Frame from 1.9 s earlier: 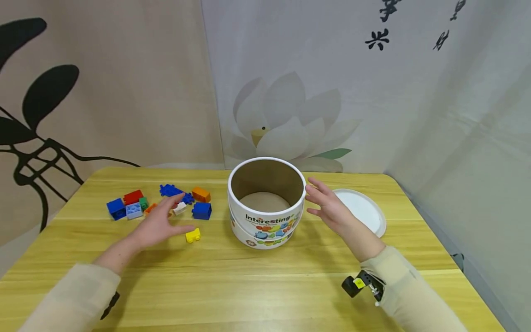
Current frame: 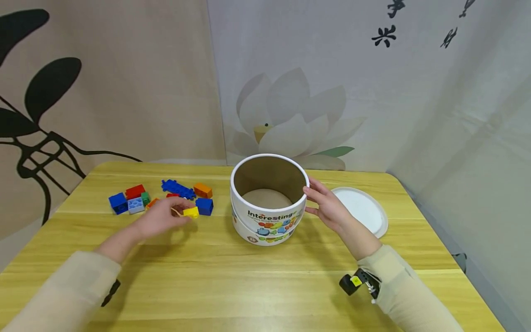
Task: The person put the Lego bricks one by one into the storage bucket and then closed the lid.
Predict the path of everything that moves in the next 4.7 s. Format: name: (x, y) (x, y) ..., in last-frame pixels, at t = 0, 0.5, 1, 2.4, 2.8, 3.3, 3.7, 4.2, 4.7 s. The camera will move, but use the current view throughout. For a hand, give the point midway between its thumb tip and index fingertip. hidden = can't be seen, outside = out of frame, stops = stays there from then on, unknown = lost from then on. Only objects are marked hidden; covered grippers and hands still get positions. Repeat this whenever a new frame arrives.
small yellow brick: (191, 212) (194, 193) (206, 173) hidden hidden hidden hidden hidden hidden
dark blue cube brick: (204, 207) (204, 207) (204, 207) (204, 207) (204, 207) (204, 207) (207, 207) (206, 203) (202, 191)
left hand: (188, 214) (192, 194) (204, 175) (233, 169) (211, 180) (207, 198) (206, 207) (204, 202) (199, 189)

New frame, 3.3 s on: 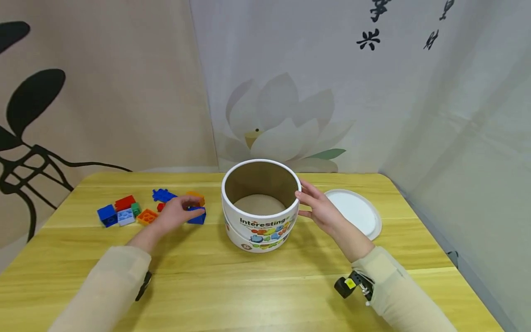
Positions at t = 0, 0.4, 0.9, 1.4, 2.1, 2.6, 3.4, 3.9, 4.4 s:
dark blue cube brick: (197, 216) (198, 215) (197, 211) (192, 199) (188, 173) (208, 162) (261, 207) stops
left hand: (199, 205) (198, 214) (196, 210) (190, 197) (187, 172) (206, 160) (245, 168) (214, 170) (197, 183)

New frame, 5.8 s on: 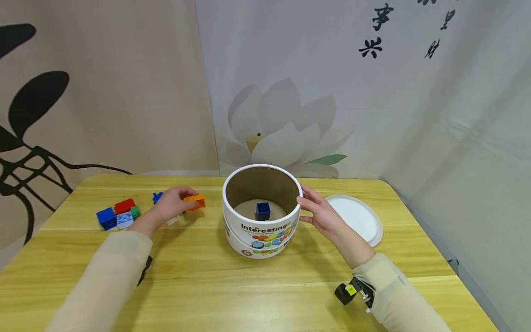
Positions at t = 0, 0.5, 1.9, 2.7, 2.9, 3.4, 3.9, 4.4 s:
narrow orange brick: (195, 202) (185, 195) (218, 181) (253, 186) (246, 216) hidden hidden hidden
left hand: (195, 200) (186, 192) (218, 179) (250, 180) (243, 178) (169, 180) (144, 207) (144, 211)

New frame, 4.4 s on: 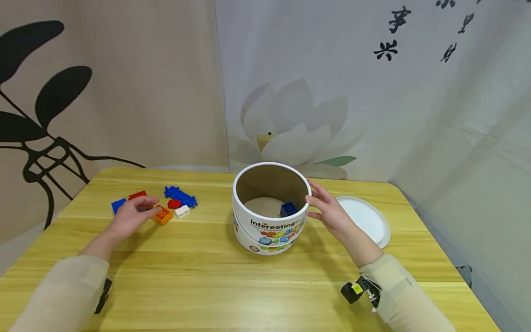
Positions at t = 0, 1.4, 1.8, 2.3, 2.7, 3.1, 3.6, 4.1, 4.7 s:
wide orange brick: (163, 215) (170, 219) (175, 203) (186, 180) (203, 166) (228, 161) (263, 170) (272, 209) (272, 209)
left hand: (157, 204) (170, 220) (175, 204) (185, 181) (201, 167) (226, 162) (259, 172) (259, 171) (169, 164)

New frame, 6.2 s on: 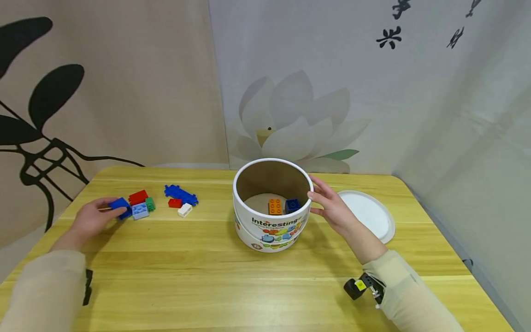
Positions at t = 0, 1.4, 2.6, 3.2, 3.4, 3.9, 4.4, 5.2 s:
dark blue cube brick: (121, 208) (164, 163) (252, 162) (251, 197) (251, 207) stops
left hand: (117, 203) (160, 157) (249, 159) (233, 161) (199, 160) (141, 191) (133, 206) (133, 211)

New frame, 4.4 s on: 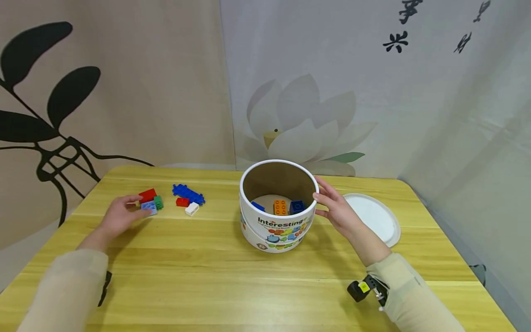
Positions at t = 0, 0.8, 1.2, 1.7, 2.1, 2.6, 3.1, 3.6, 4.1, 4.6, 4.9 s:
light blue square brick: (149, 207) (149, 209) (145, 201) (160, 181) (180, 170) (205, 166) (228, 164) (252, 165) (264, 178) (267, 204) hidden
left hand: (143, 204) (143, 209) (140, 200) (155, 181) (175, 170) (200, 165) (222, 163) (246, 165) (257, 177) (260, 177) (234, 170)

